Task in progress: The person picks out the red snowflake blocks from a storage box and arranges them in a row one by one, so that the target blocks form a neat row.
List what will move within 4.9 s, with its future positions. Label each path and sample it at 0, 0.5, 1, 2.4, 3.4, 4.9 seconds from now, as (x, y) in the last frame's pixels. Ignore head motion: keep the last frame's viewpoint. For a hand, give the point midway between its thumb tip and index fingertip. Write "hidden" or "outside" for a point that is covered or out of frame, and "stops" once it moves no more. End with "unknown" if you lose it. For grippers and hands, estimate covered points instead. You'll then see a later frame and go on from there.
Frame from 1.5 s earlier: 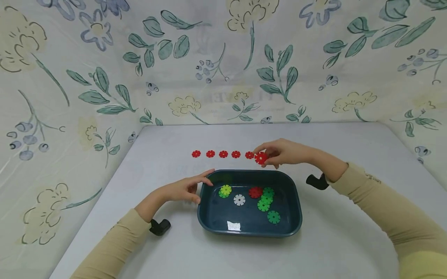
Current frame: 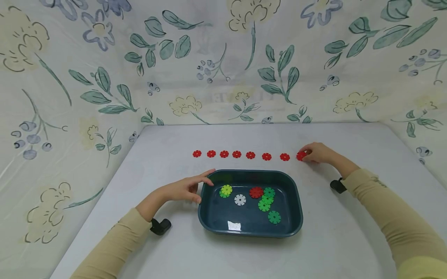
right hand: (297, 156) (295, 158) (297, 158) (299, 158) (282, 160) (245, 187)

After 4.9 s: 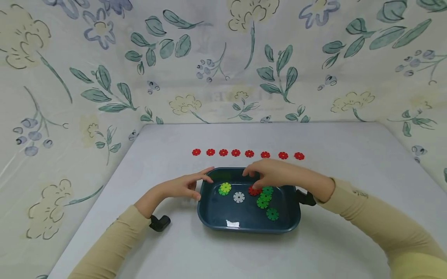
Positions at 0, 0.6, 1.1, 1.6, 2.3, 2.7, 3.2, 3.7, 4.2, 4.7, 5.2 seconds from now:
red snowflake block: (254, 191) (253, 192) (245, 200) (240, 202) (235, 206) (235, 210) (236, 210) (234, 204) (236, 192) (255, 169) (297, 142)
white snowflake block: (239, 197) (239, 197) (234, 199) (229, 200) (225, 201) stops
right hand: (244, 184) (244, 198) (237, 203) (232, 200) (232, 206) (229, 213) (229, 214) (227, 207) (229, 195) (249, 173) (288, 144)

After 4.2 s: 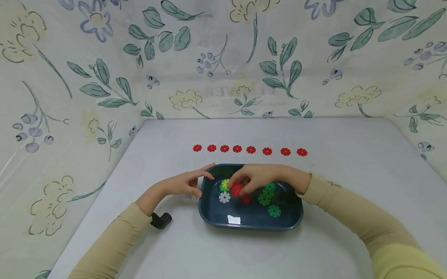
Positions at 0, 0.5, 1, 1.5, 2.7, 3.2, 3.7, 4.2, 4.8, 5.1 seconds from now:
red snowflake block: (237, 189) (256, 167) (299, 139) (317, 140) (318, 151) stops
right hand: (230, 192) (250, 170) (290, 141) (309, 140) (311, 152) (311, 153) (312, 151) (294, 142) (257, 169) (243, 182)

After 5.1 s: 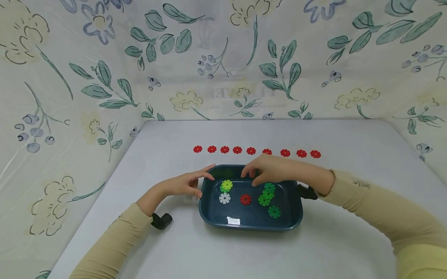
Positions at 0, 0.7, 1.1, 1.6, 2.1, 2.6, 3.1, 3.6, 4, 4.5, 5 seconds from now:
red snowflake block: (246, 199) (245, 200) (245, 200) (240, 193) (244, 174) (273, 148) (308, 139) (329, 143) (333, 148) (330, 150) hidden
right hand: (243, 183) (238, 200) (239, 202) (234, 197) (238, 176) (266, 150) (301, 140) (322, 143) (326, 148) (324, 151) unknown

